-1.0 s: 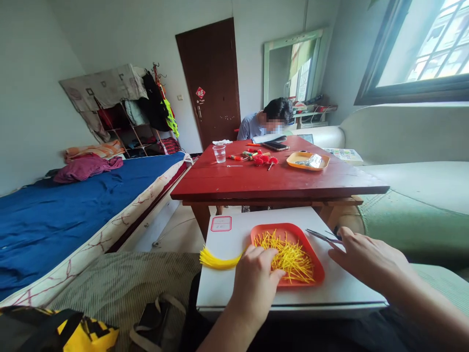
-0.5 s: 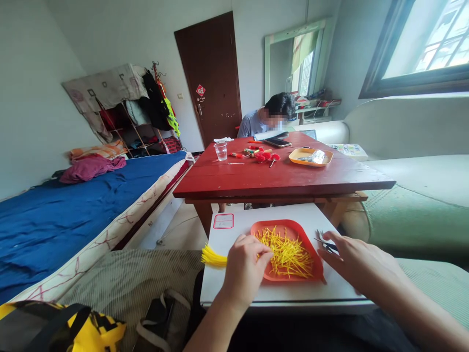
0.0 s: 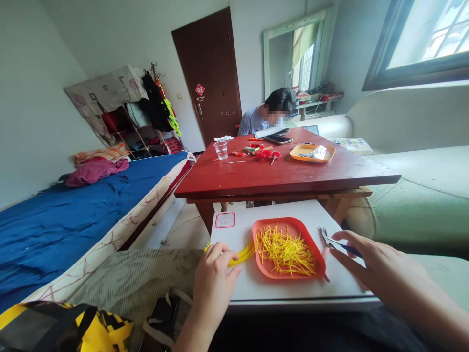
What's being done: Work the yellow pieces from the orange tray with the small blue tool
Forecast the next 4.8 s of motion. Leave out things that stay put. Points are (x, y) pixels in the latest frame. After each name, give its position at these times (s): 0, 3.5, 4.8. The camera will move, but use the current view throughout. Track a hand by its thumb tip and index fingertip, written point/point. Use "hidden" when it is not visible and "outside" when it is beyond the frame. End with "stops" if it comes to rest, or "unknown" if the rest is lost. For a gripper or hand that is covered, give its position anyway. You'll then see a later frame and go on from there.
left hand: (232, 266)/(237, 262) (322, 347)/outside (298, 317)/(295, 320)
right hand: (334, 245)/(332, 243) (331, 345)/(306, 344) unknown

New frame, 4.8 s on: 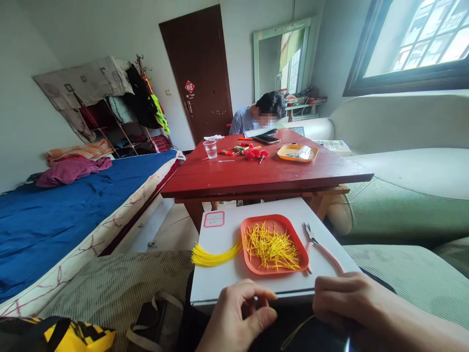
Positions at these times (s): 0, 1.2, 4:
small blue-handled snips: hidden (327, 311) (281, 292)
thin yellow strand: hidden (291, 307) (271, 284)
left hand: (284, 314)/(281, 317) (292, 315)/(289, 315) (266, 283)/(271, 296)

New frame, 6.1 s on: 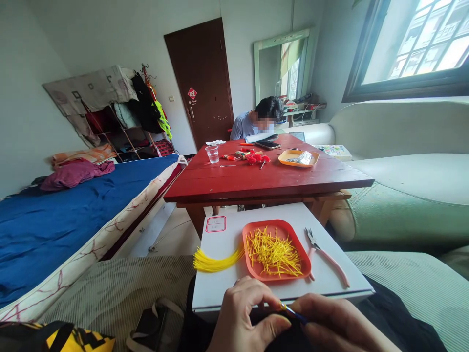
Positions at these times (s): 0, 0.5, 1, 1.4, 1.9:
small blue-handled snips: hidden hidden (326, 252) (306, 284) (298, 292)
thin yellow strand: (283, 307) (268, 305) (277, 301) (287, 305) (287, 303)
left hand: (293, 314)/(282, 314) (264, 315)/(263, 333) (280, 306)/(271, 322) (293, 314)/(280, 328) (296, 307)/(291, 321)

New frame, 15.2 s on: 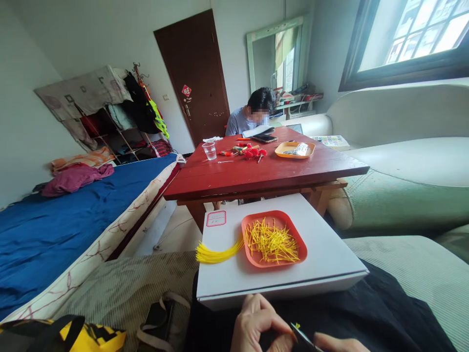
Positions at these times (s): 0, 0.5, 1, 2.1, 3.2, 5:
small blue-handled snips: hidden (312, 220) (300, 257) (311, 252) (331, 288) (324, 298)
pink-handled pliers: hidden (306, 219) (306, 229) stops
thin yellow strand: hidden hidden hidden (220, 255) (286, 306) (291, 314)
left hand: (294, 333)/(292, 341) (266, 246)/(271, 248) (282, 250)/(284, 258) (224, 252)/(230, 255) unknown

